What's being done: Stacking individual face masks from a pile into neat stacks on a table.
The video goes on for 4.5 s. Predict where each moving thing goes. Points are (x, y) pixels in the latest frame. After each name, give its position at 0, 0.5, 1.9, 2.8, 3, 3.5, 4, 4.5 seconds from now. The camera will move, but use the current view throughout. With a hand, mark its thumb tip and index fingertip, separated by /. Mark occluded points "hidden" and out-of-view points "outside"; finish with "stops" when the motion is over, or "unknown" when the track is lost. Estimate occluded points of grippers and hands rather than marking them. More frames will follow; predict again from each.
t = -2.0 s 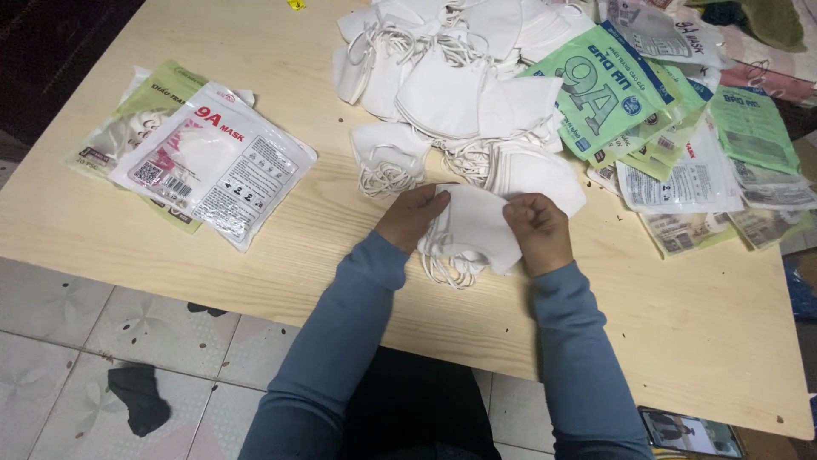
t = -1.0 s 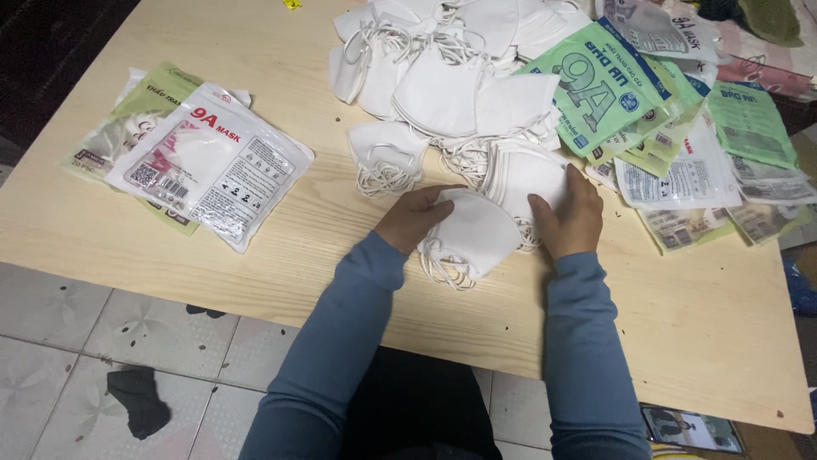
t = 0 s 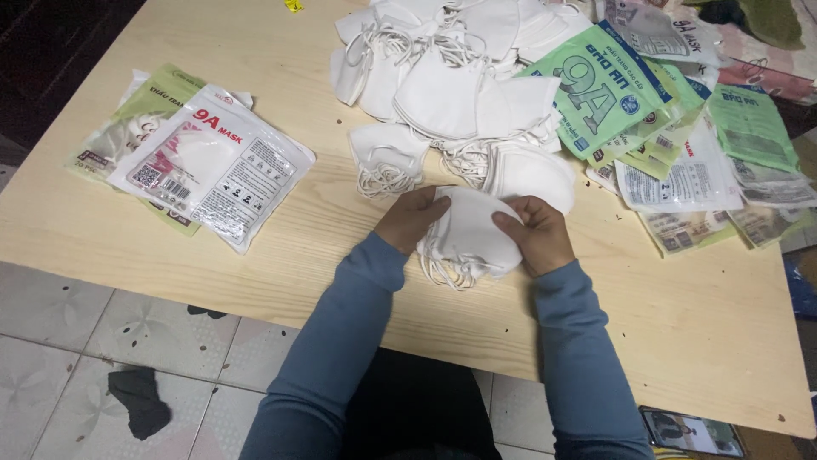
white face mask: (480, 230) (471, 232) (456, 223) hidden hidden hidden hidden hidden
white face mask: (536, 176) (536, 176) (525, 200) (462, 230) (463, 232) (466, 223) hidden hidden
white face mask: hidden hidden hidden (528, 184) (529, 183) (540, 186) (484, 220) (475, 225)
left hand: (450, 200)/(458, 191) (454, 204)/(460, 194) (444, 194)/(453, 187) (440, 196)/(429, 196) (442, 198)/(432, 198) (443, 185)/(441, 184) (439, 197)/(450, 200) (442, 197)/(451, 199)
right hand: (494, 213)/(503, 208) (483, 218)/(495, 213) (547, 195)/(559, 190) (536, 201)/(567, 177) (536, 202)/(567, 179) (575, 184)/(577, 180) (515, 205)/(517, 198) (502, 205)/(503, 204)

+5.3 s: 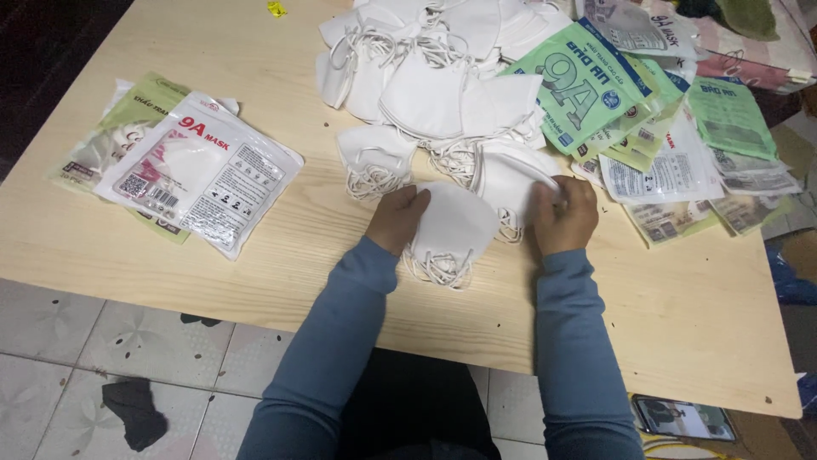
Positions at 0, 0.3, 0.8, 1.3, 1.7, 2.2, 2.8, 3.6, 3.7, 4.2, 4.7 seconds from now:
white face mask: (517, 179) (529, 181) (465, 219) (460, 219) (456, 225) (457, 224) (462, 224) hidden hidden hidden hidden
white face mask: hidden hidden (515, 171) (515, 171) (515, 171) (510, 179) (549, 171) (464, 225) (466, 224) (461, 224) hidden
white face mask: hidden hidden hidden hidden hidden hidden hidden (513, 169) (513, 169) (532, 170) (472, 221)
left hand: (422, 197)/(426, 204) (423, 195)/(425, 200) (426, 188)/(431, 187) (430, 194)/(429, 191) (434, 197)/(433, 198) (432, 196)/(424, 197) (433, 198)/(428, 196) (443, 198)/(450, 198) stops
right hand: (542, 184)/(553, 178) (557, 182)/(561, 184) (487, 205)/(492, 207) (516, 188)/(520, 189) (513, 192)/(550, 162) (540, 184)/(547, 168) (589, 184)/(599, 186) (501, 198)/(500, 197) (520, 186)/(527, 181) (557, 177)/(571, 173) (488, 210)/(495, 207)

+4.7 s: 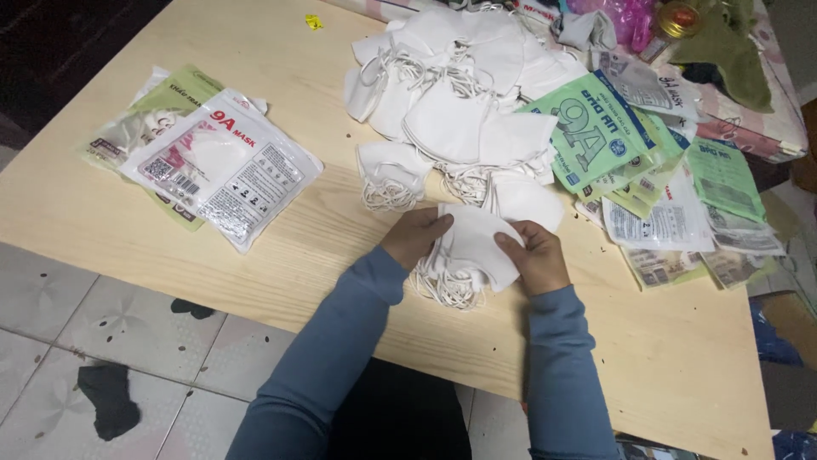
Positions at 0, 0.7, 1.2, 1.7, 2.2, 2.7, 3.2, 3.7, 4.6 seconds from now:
white face mask: (527, 199) (527, 199) (527, 199) (523, 204) (523, 207) (543, 211) (489, 252) (484, 258) (481, 252)
left hand: (457, 215)/(458, 213) (460, 222)/(452, 214) (443, 237)/(459, 220) (448, 240)/(462, 228) (445, 243)/(459, 233) (448, 242)/(461, 232) (457, 219)/(456, 228) (449, 219)/(452, 225) (455, 214)/(457, 205)
right hand: (496, 234)/(503, 232) (521, 218)/(557, 185) (530, 212)/(555, 193) (536, 215)/(557, 201) (545, 218)/(558, 209) (584, 206)/(591, 209) (505, 231)/(511, 229) (542, 211)/(551, 215) (557, 207)/(564, 206)

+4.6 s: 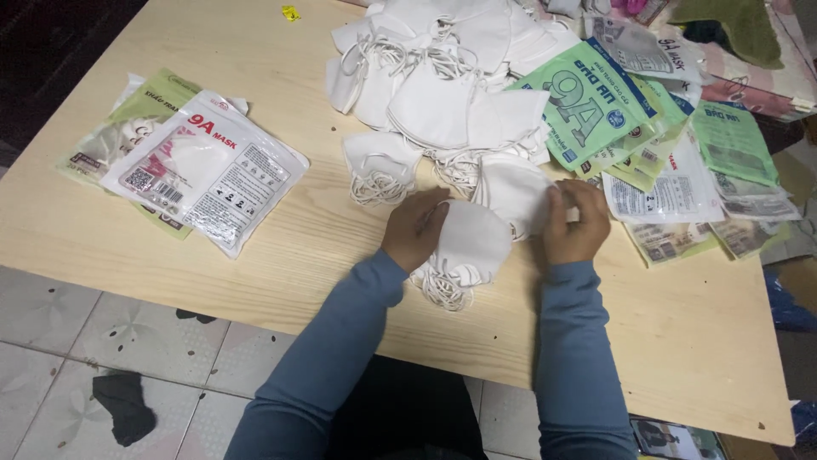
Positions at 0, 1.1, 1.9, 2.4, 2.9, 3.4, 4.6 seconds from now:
white face mask: (518, 192) (472, 220) (453, 232) hidden hidden hidden hidden
white face mask: hidden (517, 177) (506, 222) (471, 235) (473, 239) (473, 239) hidden
white face mask: hidden hidden hidden (515, 181) (515, 181) (544, 186) (476, 236)
left hand: (445, 203)/(448, 193) (430, 188)/(439, 186) (433, 202)/(437, 206) (447, 204)/(453, 201) (446, 208)/(447, 210) (441, 208)/(444, 213) (443, 212)/(434, 209)
right hand: (552, 187)/(559, 185) (525, 206)/(550, 169) (525, 203)/(525, 203) (493, 215)/(498, 215) (510, 203)/(552, 164) (583, 183)/(592, 184) (511, 203)/(553, 166)

